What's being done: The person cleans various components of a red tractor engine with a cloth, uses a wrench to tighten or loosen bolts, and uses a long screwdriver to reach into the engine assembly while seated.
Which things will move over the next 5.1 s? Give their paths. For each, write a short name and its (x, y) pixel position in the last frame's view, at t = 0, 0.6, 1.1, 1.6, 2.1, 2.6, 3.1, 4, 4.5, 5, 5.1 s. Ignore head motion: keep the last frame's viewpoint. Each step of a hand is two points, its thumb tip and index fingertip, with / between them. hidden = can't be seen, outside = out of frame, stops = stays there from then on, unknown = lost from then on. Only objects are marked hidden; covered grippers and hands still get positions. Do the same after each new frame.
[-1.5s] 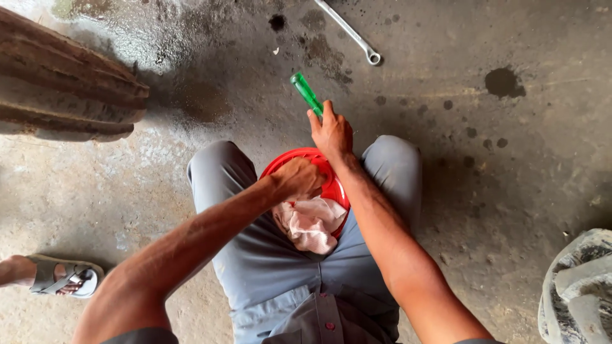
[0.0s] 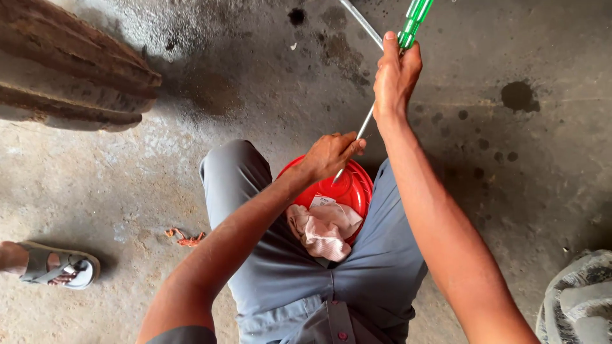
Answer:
long green-handled screwdriver: (390, 75) (374, 62) (359, 69) (369, 92) (418, 55) (346, 100) (348, 95) (349, 95) (375, 88) (346, 146) (343, 158)
small red plastic pull-ring cap: (339, 185) (339, 185) (339, 185) (339, 185) hidden hidden hidden hidden (347, 181) (355, 182) (355, 182)
left hand: (363, 142)/(354, 148) (362, 131)/(351, 140) (356, 137)/(345, 141) (357, 155)/(346, 159) (346, 183)/(346, 174) (334, 183)/(330, 179) (353, 180)/(345, 184) (362, 178)/(355, 182) (344, 157)/(348, 162) (305, 170)/(307, 182) (319, 196)/(321, 208)
right hand: (390, 36)/(390, 53) (377, 32)/(369, 50) (368, 10)/(357, 35) (387, 35)/(370, 55) (411, 11)/(408, 35) (333, 95)/(342, 98) (334, 89)/(342, 94) (335, 89)/(342, 95) (359, 78)/(367, 90) (337, 155)/(333, 149) (341, 173)/(336, 169)

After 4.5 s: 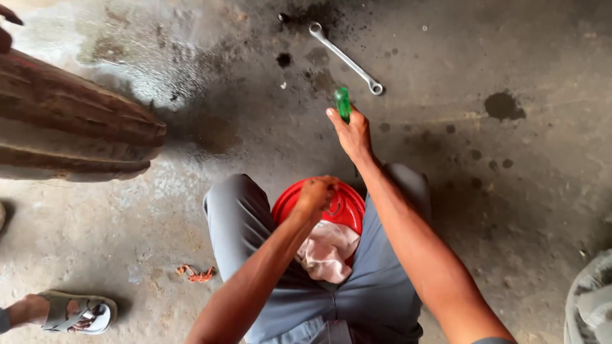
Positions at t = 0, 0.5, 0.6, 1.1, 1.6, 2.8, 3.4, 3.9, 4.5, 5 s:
long green-handled screwdriver: (345, 116) (325, 170) (323, 182) (327, 151) (354, 116) (415, 122) (365, 146) (436, 129) (436, 124) (436, 119)
small red plastic pull-ring cap: (334, 204) (334, 203) (334, 203) (339, 217) (258, 104) (153, 234) stops
left hand: (330, 181)/(334, 185) (289, 197)/(291, 208) (303, 220)/(306, 231) (351, 224)/(351, 233) (287, 117)/(282, 125) (330, 192)/(338, 181) (333, 193)/(340, 180) (348, 201)/(338, 180) (339, 198)/(345, 185) (341, 210)/(346, 190)
right hand: (329, 109)/(339, 118) (317, 180)/(314, 175) (322, 196)/(318, 193) (323, 167)/(326, 166) (337, 120)/(338, 122) (407, 84)/(402, 88) (341, 150)/(329, 144) (465, 76)/(456, 86) (468, 73)/(459, 85) (471, 66)/(461, 79)

